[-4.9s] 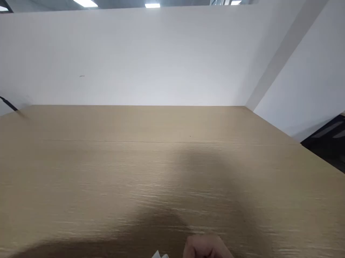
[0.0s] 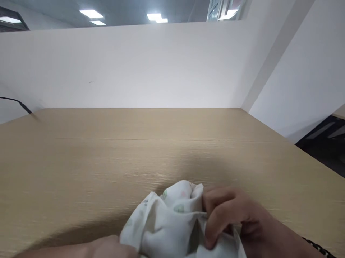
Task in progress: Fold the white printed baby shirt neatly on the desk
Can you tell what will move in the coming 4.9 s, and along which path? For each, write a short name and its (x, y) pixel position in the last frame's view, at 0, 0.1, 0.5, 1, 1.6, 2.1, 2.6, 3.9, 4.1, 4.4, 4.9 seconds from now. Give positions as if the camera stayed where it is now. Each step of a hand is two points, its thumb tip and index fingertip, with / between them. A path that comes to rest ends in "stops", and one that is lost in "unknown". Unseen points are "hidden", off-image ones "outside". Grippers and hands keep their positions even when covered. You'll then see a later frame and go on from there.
white printed baby shirt: (175, 224) (175, 220) (179, 230) (180, 226) (167, 216) (177, 187) (189, 200) (177, 181) stops
right hand: (210, 246)/(201, 251) (211, 255)/(192, 247) (196, 205)/(191, 200) (200, 192)/(200, 198) (218, 204)/(213, 200) (229, 167)/(230, 173) (245, 144)/(242, 149) (188, 165)/(194, 167) (183, 154)/(186, 157) (178, 159)/(177, 159) (181, 159)/(176, 158)

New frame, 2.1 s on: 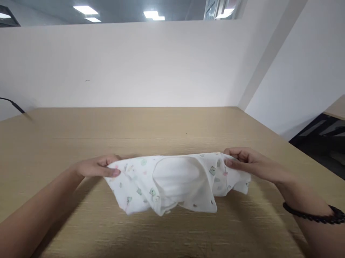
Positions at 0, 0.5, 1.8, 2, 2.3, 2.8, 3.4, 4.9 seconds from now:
white printed baby shirt: (175, 183) (187, 195) (176, 178) stops
left hand: (120, 176)/(116, 182) (126, 143)/(122, 148) (165, 155)/(168, 154) (166, 155)/(167, 158) (170, 155)/(171, 155) (171, 154)/(173, 154) (171, 154)/(171, 155) (172, 155)/(169, 156)
right hand: (226, 162)/(227, 169) (241, 140)/(239, 145) (186, 163)/(192, 164) (181, 151)/(185, 154) (176, 157)/(176, 156) (179, 156)/(175, 155) (177, 154)/(175, 159) (175, 157)/(175, 157)

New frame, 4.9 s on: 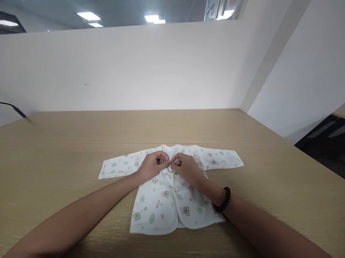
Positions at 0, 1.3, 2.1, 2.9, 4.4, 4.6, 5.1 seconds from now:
left hand: (170, 162)/(167, 163) (168, 165)/(176, 160) (173, 177)/(172, 174) (173, 174)/(170, 175) (170, 173)/(170, 174) (170, 181)/(173, 175) (174, 201)/(179, 188)
right hand: (174, 164)/(174, 165) (174, 171)/(177, 172) (177, 171)/(177, 170) (179, 171)/(182, 175) (177, 172)/(177, 173) (175, 180)/(179, 178) (182, 201)/(179, 197)

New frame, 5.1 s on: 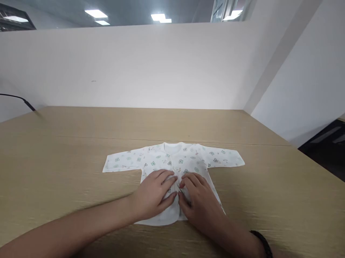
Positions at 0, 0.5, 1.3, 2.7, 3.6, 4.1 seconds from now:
left hand: (176, 194)/(181, 182) (176, 193)/(177, 191) (176, 191)/(179, 189) (175, 187)/(173, 191) (174, 186)/(175, 187) (175, 185)/(173, 189)
right hand: (184, 194)/(181, 191) (187, 194)/(182, 190) (186, 192)/(181, 191) (181, 191)/(181, 193) stops

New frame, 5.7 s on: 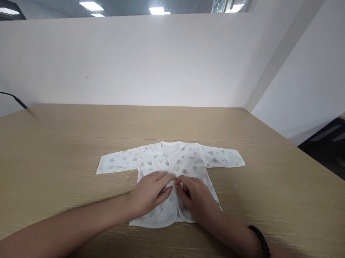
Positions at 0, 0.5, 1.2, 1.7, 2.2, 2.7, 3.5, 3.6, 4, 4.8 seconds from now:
white printed baby shirt: (174, 180) (173, 181) (173, 187) (174, 181) (175, 188) (177, 124) (180, 179) (180, 178) (177, 188) (176, 184)
left hand: (170, 188)/(175, 182) (169, 190)/(179, 172) (173, 197)/(177, 170) (150, 158)/(150, 147) (135, 164)/(141, 149) (108, 124)/(113, 131) (134, 177)/(140, 175) (138, 180)/(147, 173) (134, 194)/(130, 189) (150, 163)/(154, 152)
right hand: (178, 185)/(177, 190) (169, 214)/(171, 179) (196, 162)/(195, 149) (205, 157)/(205, 155) (215, 158)/(210, 155) (232, 146)/(228, 141) (233, 194)/(231, 197) (227, 183)/(228, 185) (232, 192)/(241, 193) (202, 171)/(197, 154)

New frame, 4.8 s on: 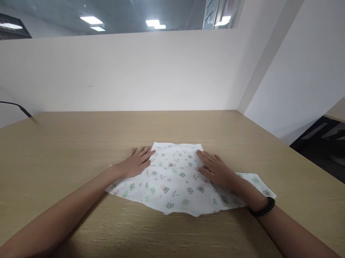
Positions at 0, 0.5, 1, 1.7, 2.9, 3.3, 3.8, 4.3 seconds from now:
white printed baby shirt: (177, 181) (176, 181) (176, 181) (170, 180) (169, 179) (169, 179) (170, 177) (173, 175)
left hand: (152, 162)/(155, 153) (159, 173)/(162, 157) (122, 178)/(125, 170) (112, 170)/(112, 165) (108, 171)/(109, 167) (109, 169)/(109, 166) (147, 161)/(154, 148) (170, 203)/(174, 175)
right hand: (200, 168)/(195, 153) (196, 167)/(194, 152) (231, 176)/(231, 169) (197, 188)/(185, 162) (209, 201)/(212, 199) (182, 187)/(187, 164) (183, 182)/(186, 164) (184, 186)/(183, 176)

